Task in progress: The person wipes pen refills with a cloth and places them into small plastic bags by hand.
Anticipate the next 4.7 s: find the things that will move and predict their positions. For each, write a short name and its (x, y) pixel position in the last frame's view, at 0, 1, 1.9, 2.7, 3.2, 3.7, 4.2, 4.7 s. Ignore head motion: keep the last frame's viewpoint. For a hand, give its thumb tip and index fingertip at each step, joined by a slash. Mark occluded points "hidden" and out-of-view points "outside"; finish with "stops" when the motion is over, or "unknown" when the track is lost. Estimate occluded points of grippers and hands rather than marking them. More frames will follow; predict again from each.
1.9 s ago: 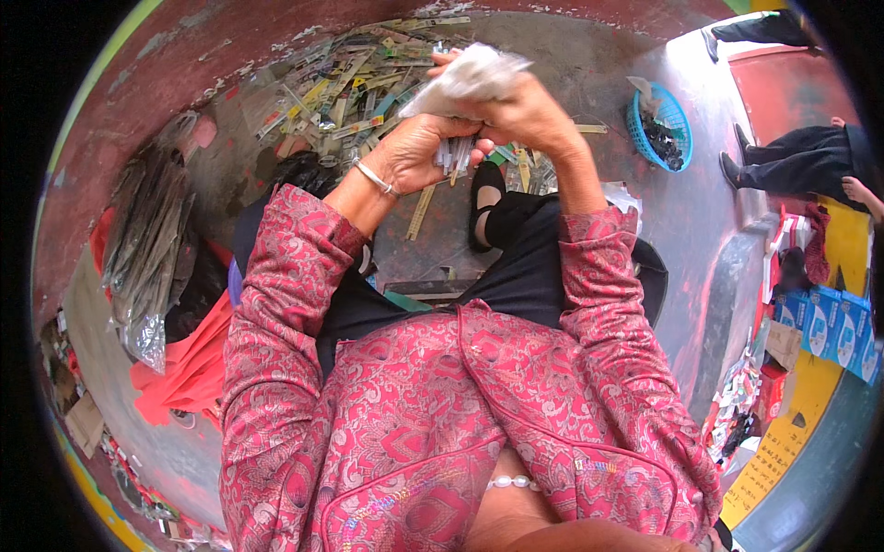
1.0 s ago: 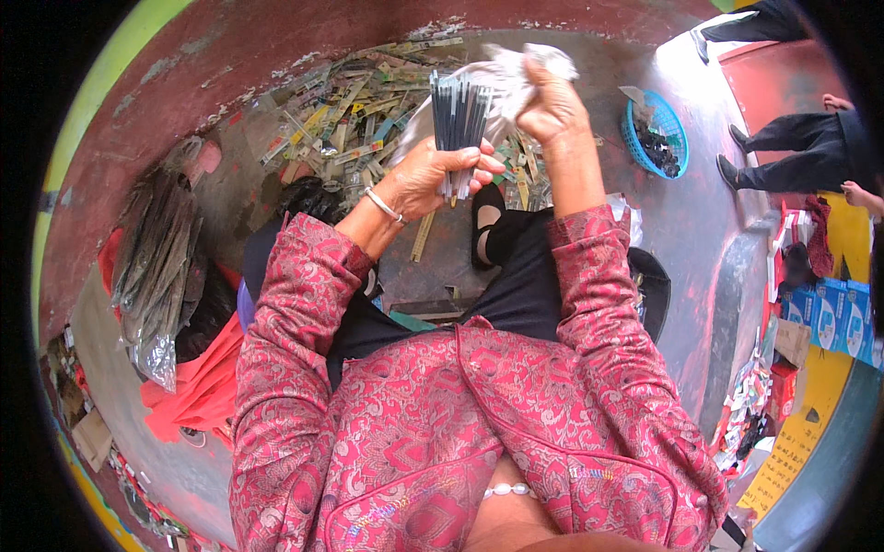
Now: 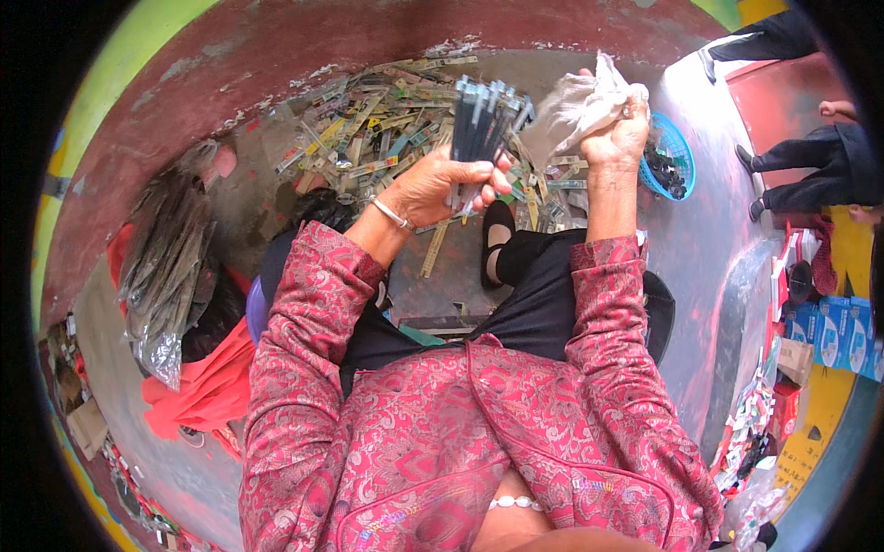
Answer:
bundle of black pen refills: (478, 135) (507, 133) (474, 129) (475, 148) (445, 175) (489, 103) (450, 112) (444, 111)
white wiping cloth: (586, 105) (519, 89) (551, 102) (580, 87) (481, 171) (495, 176) (486, 164) (485, 151)
left hand: (490, 166)/(504, 164) (489, 151)/(496, 153) (487, 147)/(490, 161) (479, 159)/(483, 171) (463, 180)/(453, 196) (449, 116)/(459, 105) (470, 121)/(487, 135) (468, 102)/(486, 98)
right hand: (636, 91)/(604, 68) (501, 92)/(498, 96) (587, 82)/(546, 68) (562, 80)/(555, 58) (486, 156)/(478, 139) (481, 134)/(480, 130) (460, 150)/(453, 147) (469, 126)/(467, 117)

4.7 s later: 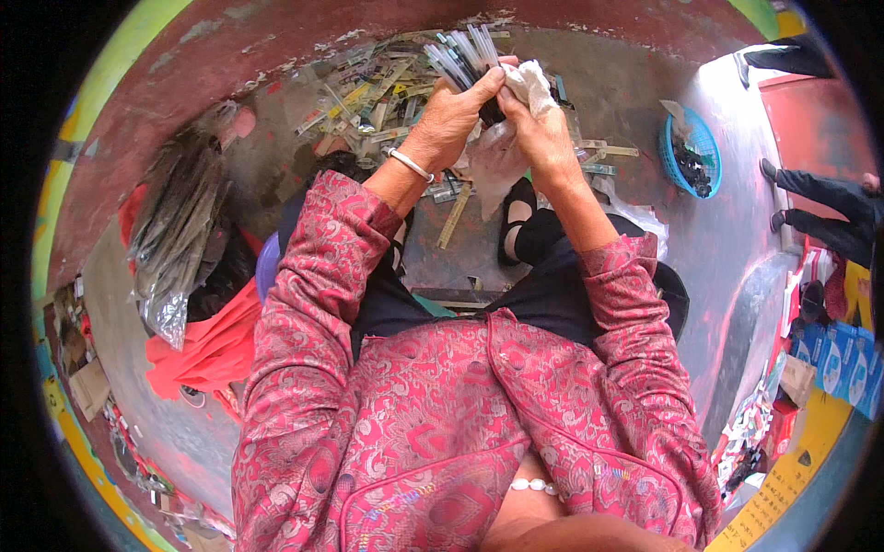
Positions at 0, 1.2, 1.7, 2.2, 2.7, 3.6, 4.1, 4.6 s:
bundle of black pen refills: (474, 77) (453, 80) (434, 63) (485, 142) (482, 164) (510, 132) (521, 132) (509, 126)
white wiping cloth: (514, 121) (515, 97) (574, 92) (478, 95) (505, 94) (625, 96) (573, 118) (546, 130)
left hand: (499, 70)/(518, 68) (442, 53)/(454, 55) (429, 32)/(443, 38) (515, 100)/(521, 102) (526, 135)/(530, 148) (526, 135)/(524, 150) (534, 146)/(531, 161) (524, 133)/(521, 149)
right hand: (499, 95)/(498, 86) (550, 85)/(529, 83) (626, 76)/(608, 60) (510, 114)/(504, 68) (519, 90)/(530, 84) (653, 70)/(650, 69) (612, 80)/(621, 64) (563, 79)/(568, 66)

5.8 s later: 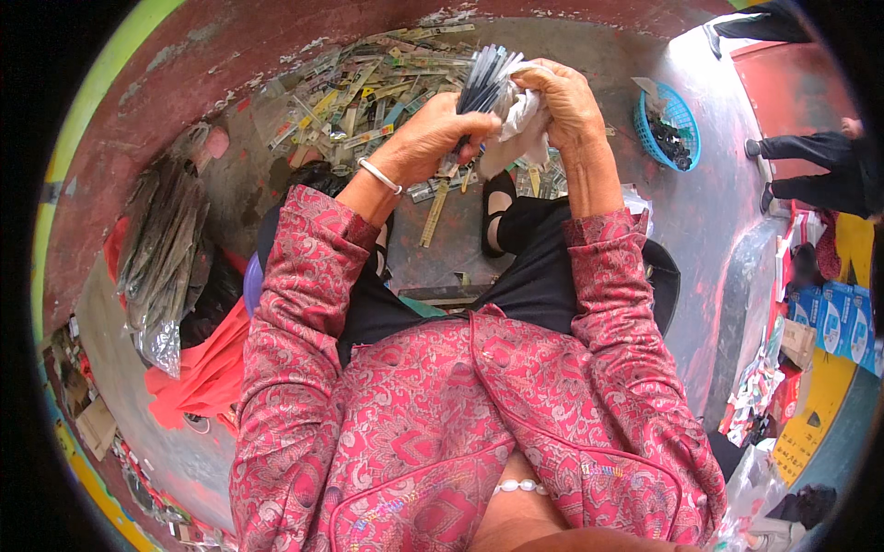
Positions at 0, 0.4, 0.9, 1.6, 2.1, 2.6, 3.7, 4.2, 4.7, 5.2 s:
bundle of black pen refills: (477, 99) (475, 100) (471, 111) (456, 98) (473, 107) (460, 106) (463, 99) (466, 126) (479, 105) (465, 93)
white wiping cloth: (521, 121) (511, 76) (538, 63) (510, 122) (519, 122) (509, 75) (539, 89) (483, 85) (548, 61) (567, 80)
left hand: (496, 122)/(490, 130) (496, 120)/(490, 130) (492, 120)/(488, 136) (470, 97)/(474, 104) (489, 112)/(505, 112) (490, 117)/(494, 120) (484, 115)/(488, 127) (489, 115)/(495, 105) (495, 122)/(499, 134) (486, 110)/(487, 114)
right hand: (520, 77)/(514, 73) (520, 66)/(519, 54) (530, 56)/(536, 48) (527, 75)/(512, 71) (503, 74)/(494, 70) (469, 81)/(477, 70) (573, 41)/(554, 44) (492, 82)/(499, 56) (575, 48)/(582, 40) (589, 55)/(591, 58)

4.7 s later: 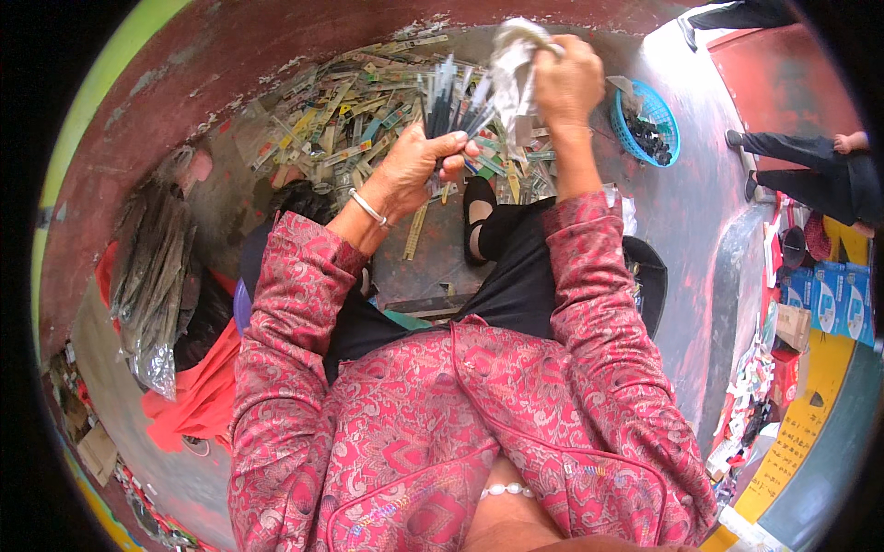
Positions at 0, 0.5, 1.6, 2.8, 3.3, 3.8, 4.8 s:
bundle of black pen refills: (449, 117) (435, 106) (451, 108) (444, 110) (443, 107) (439, 105) (432, 115)
white wiping cloth: (517, 69) (535, 86) (494, 138) (499, 102) (536, 83) (538, 106) (528, 96)
left hand: (465, 134)/(470, 145) (456, 122)/(458, 126) (468, 135)/(465, 134) (466, 129)/(462, 130) (456, 127)/(452, 129) (453, 118)/(450, 123) (460, 131)/(458, 129)
right hand: (542, 53)/(550, 45) (556, 59)/(558, 62) (476, 83)/(475, 75) (496, 61)/(508, 54) (551, 55)/(554, 55) (540, 59)/(537, 72) (447, 82)/(459, 80)

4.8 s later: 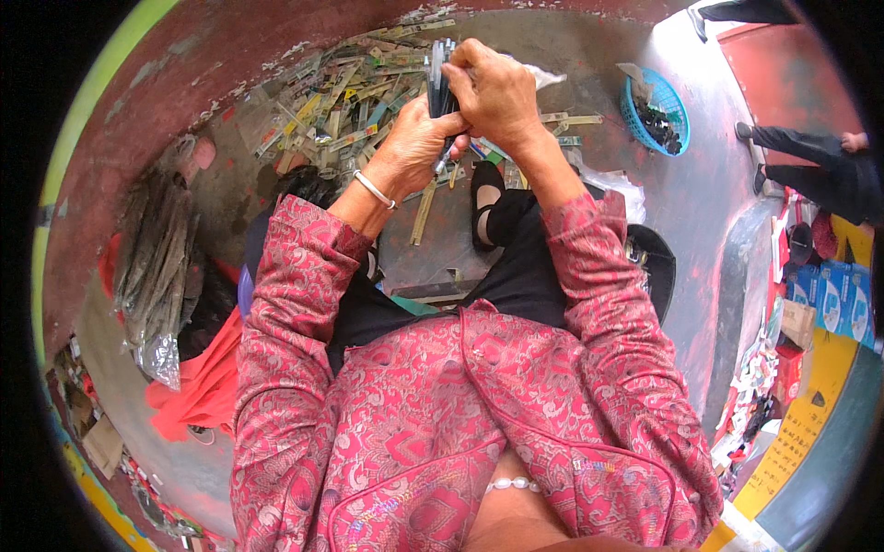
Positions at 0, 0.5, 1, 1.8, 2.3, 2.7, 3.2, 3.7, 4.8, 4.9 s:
bundle of black pen refills: (441, 97) (449, 95) (463, 94) (464, 93) (456, 91) (460, 94) (465, 86) (476, 90) stops
white wiping cloth: (540, 79) (510, 123) (503, 124) (516, 111) (534, 109) (514, 116) (528, 101) (519, 113) (538, 106) (540, 105)
left hand: (470, 113)/(468, 111) (469, 109)/(467, 110) (485, 119)/(478, 115) (481, 120)/(478, 117) (469, 103)/(476, 101) (477, 101)/(480, 104) (484, 107)/(479, 105) (486, 117)/(484, 110) (464, 109)/(464, 90) (465, 111)/(462, 92)
right hand: (455, 63)/(468, 62) (509, 44)/(505, 60) (487, 55)/(492, 39) (507, 55)/(502, 49) (532, 37)/(519, 57) (497, 61)/(494, 61) (514, 41)/(511, 39) (511, 52)/(509, 55) (529, 55)/(524, 53) (533, 54)/(531, 54)

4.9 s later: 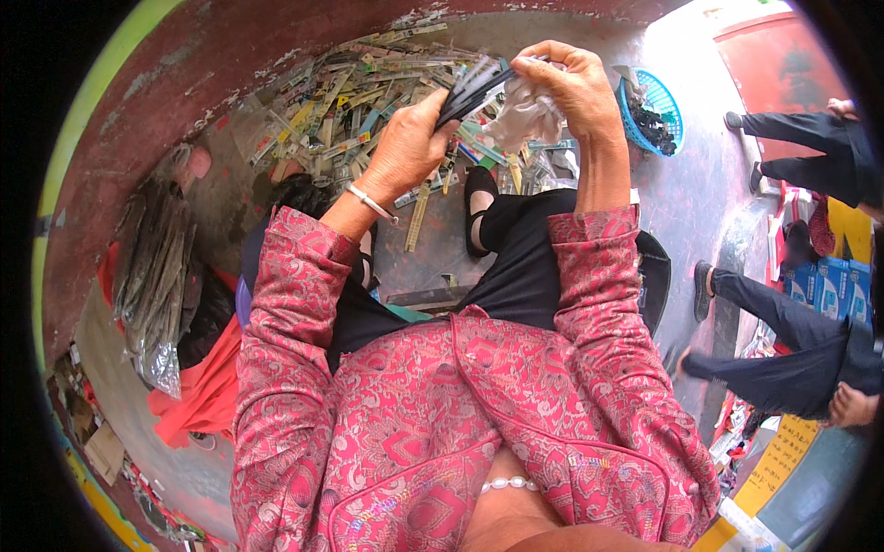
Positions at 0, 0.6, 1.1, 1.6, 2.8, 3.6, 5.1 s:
bundle of black pen refills: (467, 95) (462, 92) (433, 87) (414, 83) (433, 111) (449, 111) (433, 78)
white wiping cloth: (528, 115) (529, 117) (536, 104) hidden (464, 174) (468, 156) (508, 93)
left hand: (453, 121)/(450, 102) (451, 116)/(449, 96) (447, 101)/(447, 102) (423, 85)/(441, 80) (460, 132)/(471, 115) (457, 132)/(456, 125) (455, 88)/(447, 87)
right hand: (520, 62)/(518, 62) (537, 58)/(529, 59) (567, 43)/(560, 43) (431, 129)/(423, 112) (427, 61)/(427, 39) (467, 93)/(461, 83) (542, 33)/(531, 41)

